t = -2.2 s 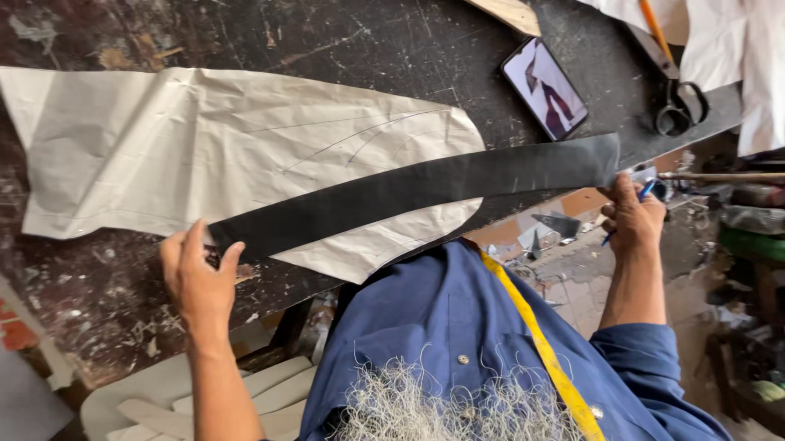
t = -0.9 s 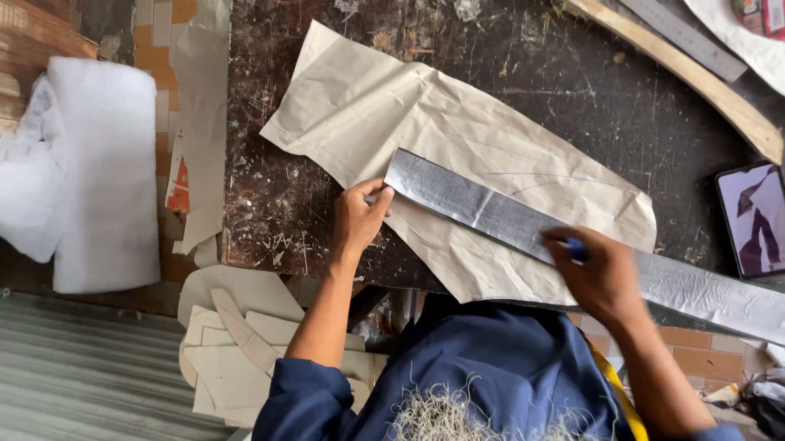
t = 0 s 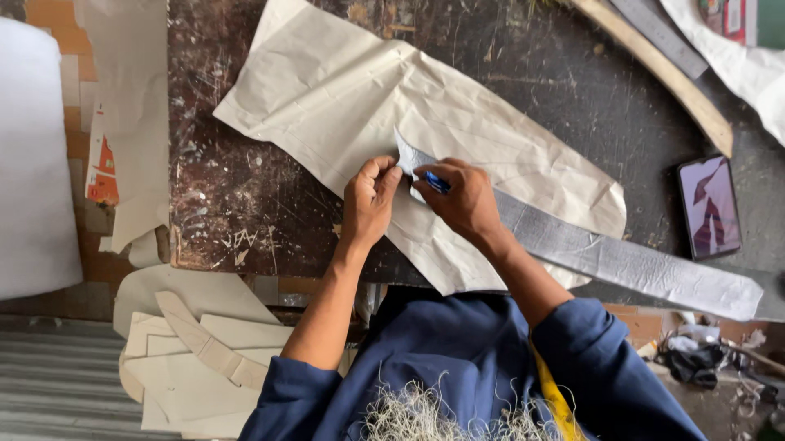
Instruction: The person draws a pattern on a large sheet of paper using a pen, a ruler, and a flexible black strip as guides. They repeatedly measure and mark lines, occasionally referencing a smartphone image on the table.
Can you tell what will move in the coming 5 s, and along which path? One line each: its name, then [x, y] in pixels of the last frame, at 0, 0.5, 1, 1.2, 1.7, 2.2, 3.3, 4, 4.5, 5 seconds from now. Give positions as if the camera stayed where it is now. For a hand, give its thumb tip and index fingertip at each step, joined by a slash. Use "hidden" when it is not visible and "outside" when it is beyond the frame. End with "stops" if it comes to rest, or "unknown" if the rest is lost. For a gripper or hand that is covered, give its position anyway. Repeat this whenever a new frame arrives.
long flexible black strip: [570, 246] [577, 248] [563, 241] [555, 235] [594, 252] [596, 253] [599, 269] [462, 213] [419, 218] [426, 223]
translucent white backing film: [570, 246] [577, 248] [563, 241] [555, 235] [600, 254] [602, 255] [618, 273] hidden hidden hidden
blue pen: [435, 183] [437, 181] [424, 189] [424, 188] [477, 184] [466, 185] [494, 190] hidden hidden [781, 225]
left hand: [399, 168]/[398, 164] [409, 180]/[400, 163] [407, 182]/[394, 162] [417, 186]/[394, 168] [435, 180]/[401, 160] [440, 184]/[411, 162] [466, 203]/[448, 173] [280, 151]/[276, 169] [233, 177]/[230, 203] [244, 178]/[236, 187]
right hand: [417, 185]/[419, 171] [418, 182]/[418, 169] [421, 199]/[418, 177] [421, 200]/[425, 180] [449, 188]/[450, 180] [453, 188]/[454, 178] [469, 188]/[471, 182] unknown

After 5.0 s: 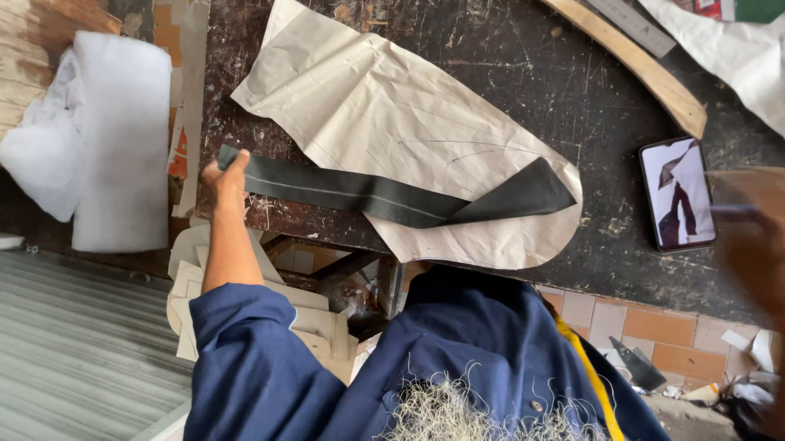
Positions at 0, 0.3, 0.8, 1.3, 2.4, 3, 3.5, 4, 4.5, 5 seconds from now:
long flexible black strip: [405, 203] [375, 207] [447, 188] [471, 205] [467, 195] [468, 195] [474, 199] [485, 204] [479, 202] [492, 209]
blue pen: [730, 212] [479, 214] [661, 271] [678, 290] [584, 305] [661, 333] [683, 332] [705, 323] [704, 318] [702, 314]
left hand: [245, 149]/[240, 156] [219, 148]/[215, 134] [276, 112]/[272, 97] [366, 160]/[346, 120] [319, 148]/[298, 109] [539, 274]/[561, 221] [484, 255]/[501, 208] [444, 222]/[452, 181] [509, 282]/[528, 231] [340, 152]/[334, 118]
right hand: [734, 233]/[717, 196] [496, 205]/[479, 205] [623, 287]/[628, 281] [682, 283]/[693, 283] [604, 313]/[615, 264] [646, 305]/[624, 310] [658, 300]/[645, 310] [678, 295]/[677, 311] [563, 288]/[564, 245] [689, 306]/[708, 290]

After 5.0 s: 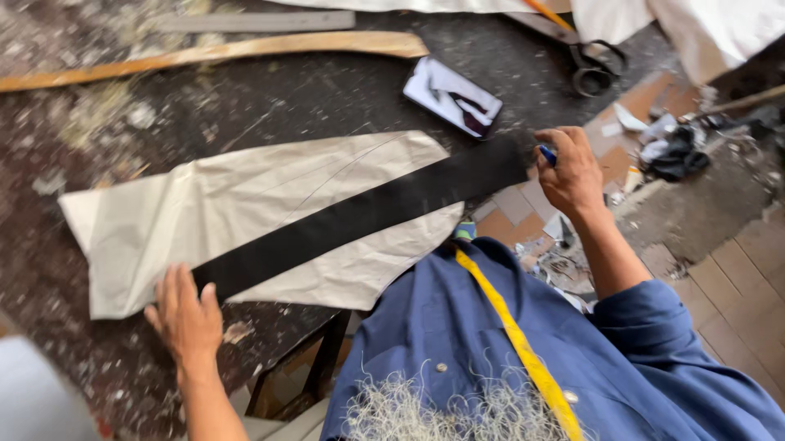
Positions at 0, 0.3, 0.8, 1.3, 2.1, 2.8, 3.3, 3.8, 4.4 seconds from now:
long flexible black strip: [362, 217] [349, 215] [493, 150] [641, 212] outside outside hidden hidden hidden
blue pen: [547, 153] [518, 152] outside outside outside outside outside [765, 90] [482, 111]
left hand: [212, 286]/[181, 266] [202, 285]/[186, 282] [278, 198]/[281, 211] [376, 150]/[365, 171] [557, 129]/[543, 130] [698, 124]/[692, 132] [681, 129]/[671, 132] [615, 172]/[601, 170] [376, 222]/[369, 216]
right hand: [536, 156]/[535, 136] [504, 157]/[516, 143] outside outside outside outside outside [737, 94]/[732, 93] [473, 141]/[472, 77]

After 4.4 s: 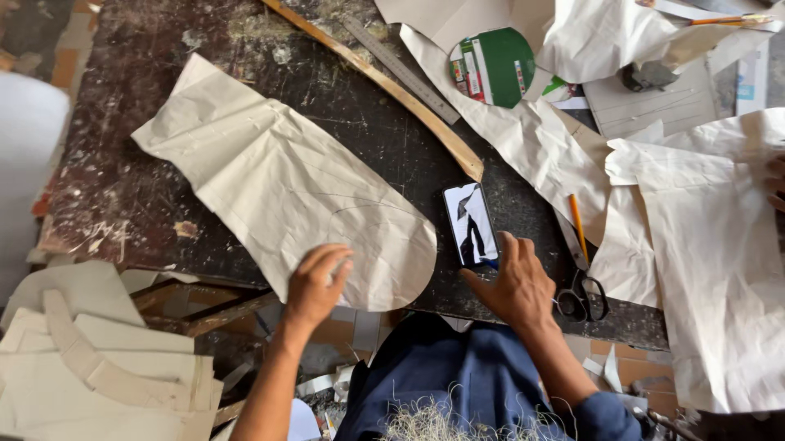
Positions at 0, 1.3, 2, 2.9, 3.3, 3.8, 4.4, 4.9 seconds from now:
blue pen: [491, 262] [452, 252] [504, 314] [504, 296] [531, 286] [597, 272] [503, 354] [549, 348]
cream paper sleeve pattern: [294, 190] [285, 192] [279, 190] [286, 193] stops
left hand: [349, 261]/[349, 252] [309, 199]/[305, 161] [279, 226]/[272, 195] [288, 246]/[274, 224] [283, 244]/[272, 225] [218, 241]/[195, 228] [488, 388]/[494, 392] [491, 440]/outside
right hand: [466, 275]/[505, 233] [439, 247]/[451, 248] [486, 297]/[514, 293] [478, 299]/[523, 265] [510, 272]/[530, 266] [579, 255]/[590, 257] [503, 309]/[510, 303] [521, 328]/[514, 324]

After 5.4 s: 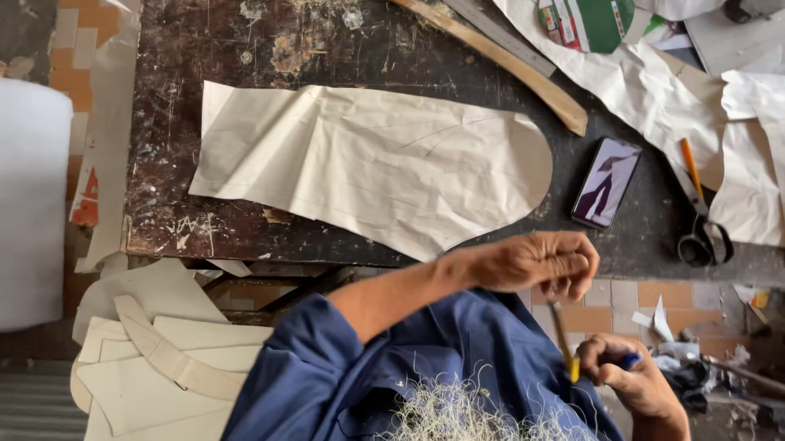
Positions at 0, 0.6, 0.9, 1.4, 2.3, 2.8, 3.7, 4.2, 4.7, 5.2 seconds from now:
blue pen: [628, 360] [580, 403] hidden hidden [528, 150] [694, 194] [639, 189] [634, 195] [592, 230] [604, 226]
cream paper sleeve pattern: [374, 162] [374, 162] [374, 162] [374, 162] [367, 171] [353, 174] [366, 170] stops
left hand: [578, 303]/[583, 316] [515, 289]/[517, 280] unknown
right hand: [577, 365]/[573, 356] [547, 416]/[539, 391] outside/[624, 435] [635, 409]/[613, 372] [516, 158]/[538, 132] [682, 208]/[683, 185] [662, 193]/[666, 185] [640, 227]/[648, 213] [619, 235]/[602, 206] [625, 237]/[611, 202]

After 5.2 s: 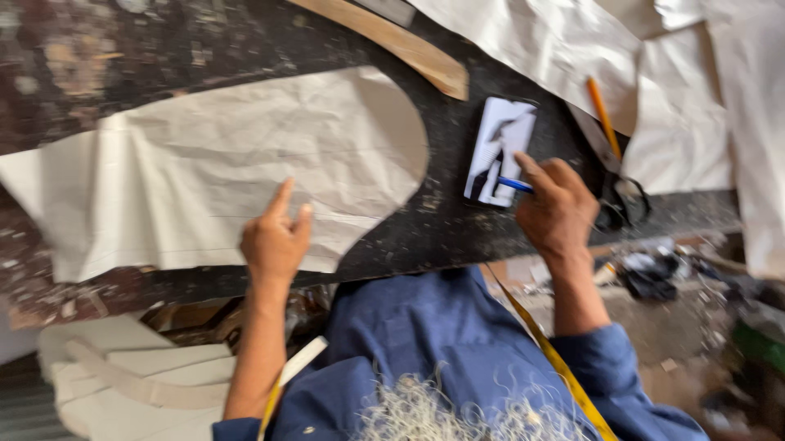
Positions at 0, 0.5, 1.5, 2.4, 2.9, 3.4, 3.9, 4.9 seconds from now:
blue pen: [515, 185] [523, 183] outside [351, 226] [318, 229] [340, 231] [393, 189] hidden
metal ruler: [390, 9] [390, 9] hidden [322, 156] [292, 171] [305, 161] [321, 155] [286, 169]
left hand: [306, 206]/[289, 179] [293, 227]/[292, 206] [247, 286]/[242, 274] [246, 260]/[255, 245] [305, 204]/[280, 125] [315, 204]/[292, 118] [318, 175]/[307, 130] [365, 179]/[318, 160]
right hand: [540, 193]/[518, 157] [548, 194]/[521, 169] outside [355, 251]/[357, 252] [311, 250]/[322, 259] [321, 245]/[349, 250] [380, 202]/[379, 206] unknown

